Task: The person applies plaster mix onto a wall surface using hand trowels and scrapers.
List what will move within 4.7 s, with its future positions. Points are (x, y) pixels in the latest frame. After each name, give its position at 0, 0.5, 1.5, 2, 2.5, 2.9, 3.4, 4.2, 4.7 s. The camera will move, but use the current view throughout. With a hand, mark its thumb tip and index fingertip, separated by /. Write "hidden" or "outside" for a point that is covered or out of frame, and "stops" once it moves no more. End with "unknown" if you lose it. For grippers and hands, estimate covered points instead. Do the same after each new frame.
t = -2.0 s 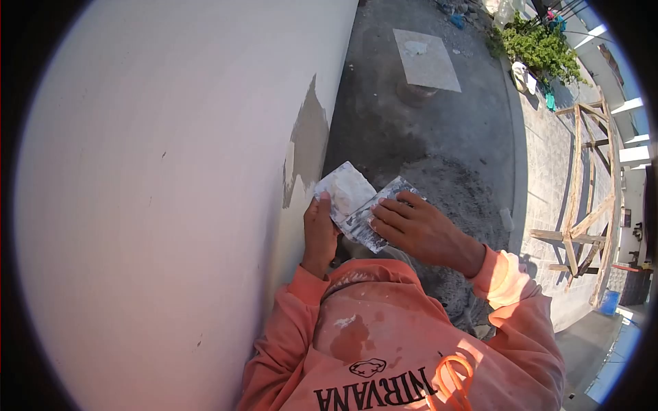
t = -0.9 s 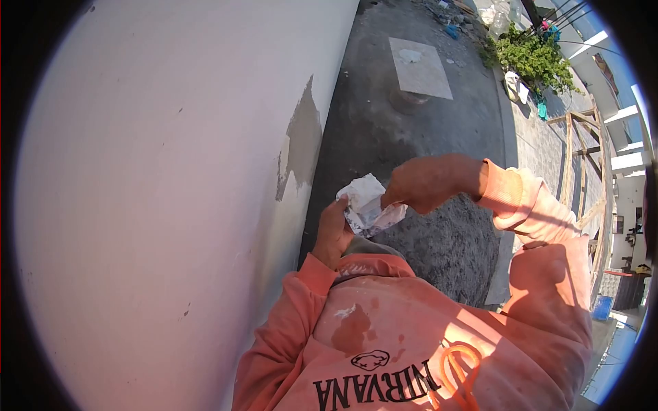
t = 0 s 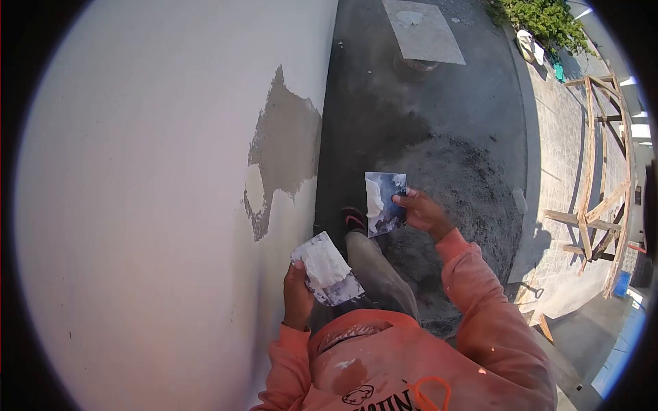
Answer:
rectangular steel putty scraper: (327, 270) (339, 221) (332, 208) (328, 204) (326, 205) (327, 205) (325, 208) (323, 212) hidden
rectangular steel putty scraper: (386, 202) (344, 176) (326, 177) (323, 176) (321, 177) (317, 176) (315, 173) (322, 177) (319, 178)
left hand: (297, 263)/(310, 252) (320, 212)/(328, 213) (317, 203)/(324, 199) (313, 201)/(320, 196) (312, 201)/(318, 197) (313, 201)/(319, 197) (310, 205)/(317, 200) (306, 209)/(312, 203) unknown
right hand: (398, 198)/(387, 190) (347, 175)/(345, 172) (327, 175)/(325, 173) (325, 174)/(322, 172) (322, 175)/(321, 173) (318, 174)/(318, 175) (318, 170)/(319, 171) (323, 176)/(322, 174) (320, 179)/(320, 175)

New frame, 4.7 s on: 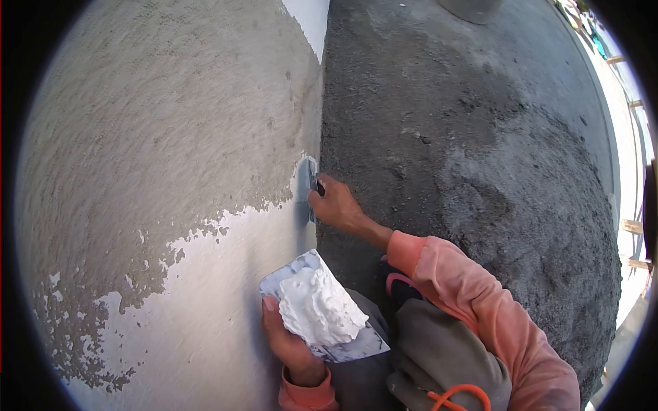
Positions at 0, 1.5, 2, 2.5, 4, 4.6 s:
rectangular steel putty scraper: (313, 190) (330, 174) (304, 182) (349, 166) (411, 299) (342, 151)
right hand: (314, 192)/(315, 183) (333, 171)/(332, 168) (299, 199)/(303, 180) (365, 178)/(354, 160) (456, 282)/(411, 275) (347, 145)/(343, 140)

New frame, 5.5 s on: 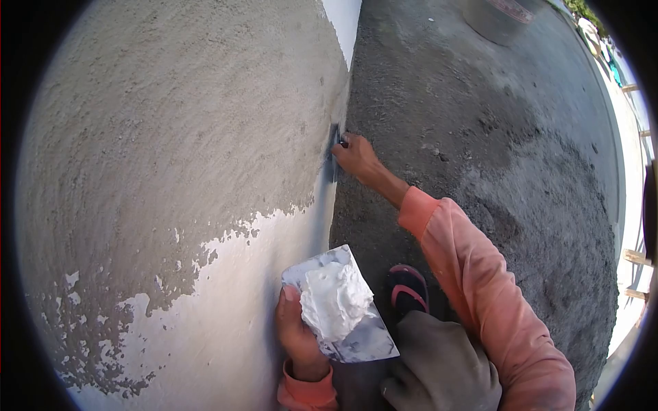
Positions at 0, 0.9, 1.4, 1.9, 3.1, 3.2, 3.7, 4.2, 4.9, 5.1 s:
rectangular steel putty scraper: (336, 152) (349, 158) (334, 157) (347, 169) (353, 159) (348, 161) (357, 151) (325, 169) (337, 149) (324, 162)
right hand: (336, 147)/(339, 150) (351, 156)/(349, 153) (334, 167)/(335, 152) (346, 166)/(340, 160) (355, 157)/(351, 156) (348, 158)/(344, 157) (359, 151)/(354, 147) (326, 193)/(324, 168) (338, 150)/(340, 143) (321, 187)/(323, 161)

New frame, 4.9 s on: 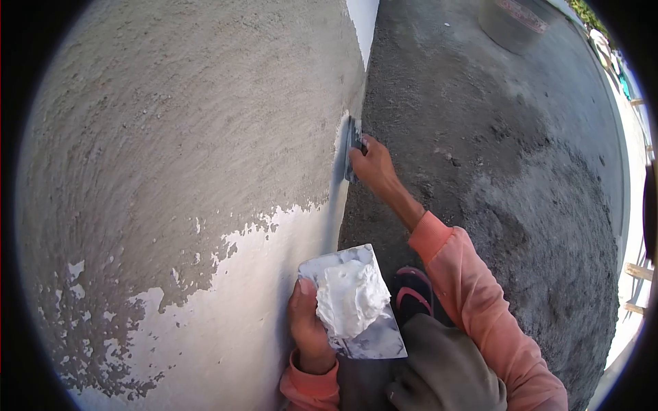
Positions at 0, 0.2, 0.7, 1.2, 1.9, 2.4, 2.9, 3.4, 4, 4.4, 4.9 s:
rectangular steel putty scraper: (353, 302) (353, 303) (354, 298) (351, 270) (363, 286) (363, 278) (361, 278) (364, 275) (369, 267) (366, 272) (362, 273)
rectangular steel putty scraper: (354, 148) (342, 160) (388, 194) (406, 299) (417, 293) (426, 162) (380, 136) (367, 129) (357, 90) (370, 134) (360, 128)
left hand: (297, 282)/(326, 264) (296, 282)/(328, 265) (300, 280)/(329, 256) (314, 259)/(344, 242) (327, 257)/(354, 245) (315, 251)/(344, 237) (311, 256)/(336, 239) (314, 255)/(341, 237) (322, 246)/(350, 230) (318, 254)/(343, 234) (311, 253)/(337, 235)
right hand: (355, 149)/(356, 142) (338, 185)/(341, 159) (398, 202)/(388, 192) (442, 317)/(415, 303) (441, 333)/(446, 318) (451, 162)/(436, 157) (383, 131)/(382, 127) (369, 125)/(363, 124) (363, 86)/(366, 95) (371, 129)/(369, 130) (361, 125)/(360, 126)

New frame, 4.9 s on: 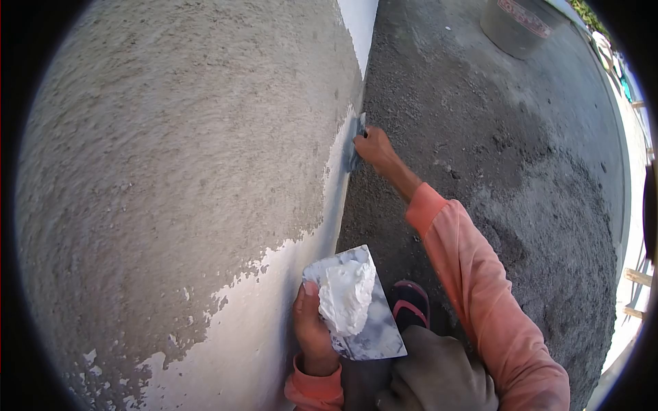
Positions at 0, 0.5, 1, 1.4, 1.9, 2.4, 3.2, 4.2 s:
rectangular steel putty scraper: (355, 304) (359, 299) (350, 276) (361, 295) (355, 290) (364, 302) (368, 291) (371, 278)
rectangular steel putty scraper: (357, 142) (378, 116) (355, 113) (396, 85) (408, 300) (415, 290) (424, 164) (373, 102)
left hand: (305, 285)/(331, 266) (310, 280)/(336, 261) (308, 280)/(335, 262) (312, 275)/(340, 254) (328, 269)/(356, 257) (336, 269)/(361, 260) (327, 266)/(353, 252) (327, 254)/(351, 245)
right hand: (358, 139)/(357, 139) (382, 114)/(378, 117) (358, 102)/(360, 112) (415, 89)/(404, 86) (433, 334)/(419, 322) (437, 330)/(438, 314) (446, 154)/(429, 155) (376, 95)/(371, 96)

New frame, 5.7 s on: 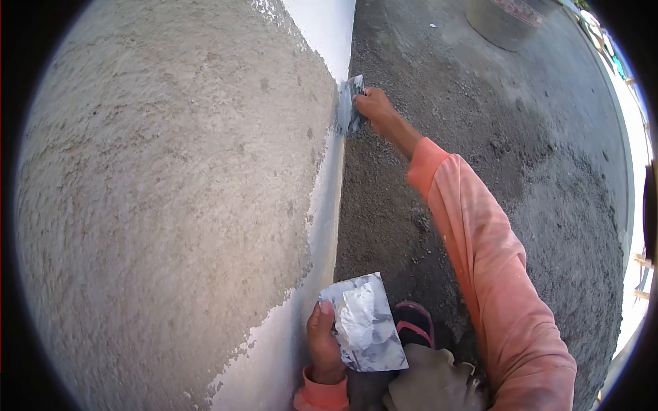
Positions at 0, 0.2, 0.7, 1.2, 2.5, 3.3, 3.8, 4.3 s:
rectangular steel putty scraper: (364, 323) (368, 319) (365, 325) (364, 323) (366, 326) (362, 331) (363, 328) (345, 300)
rectangular steel putty scraper: (352, 104) (353, 90) (359, 134) (341, 117) (357, 124) (357, 103) (339, 102) (392, 341)
left hand: (319, 303)/(342, 292) (328, 300)/(348, 288) (321, 306)/(343, 293) (323, 302)/(346, 290) (321, 307)/(346, 292) (317, 311)/(341, 297) (318, 310)/(342, 293) (315, 296)/(342, 275)
right hand: (352, 99)/(346, 102) (358, 85)/(354, 89) (360, 128)/(355, 131) (344, 113)/(343, 116) (358, 113)/(356, 119) (355, 98)/(350, 99) (348, 107)/(341, 106) (426, 357)/(405, 351)

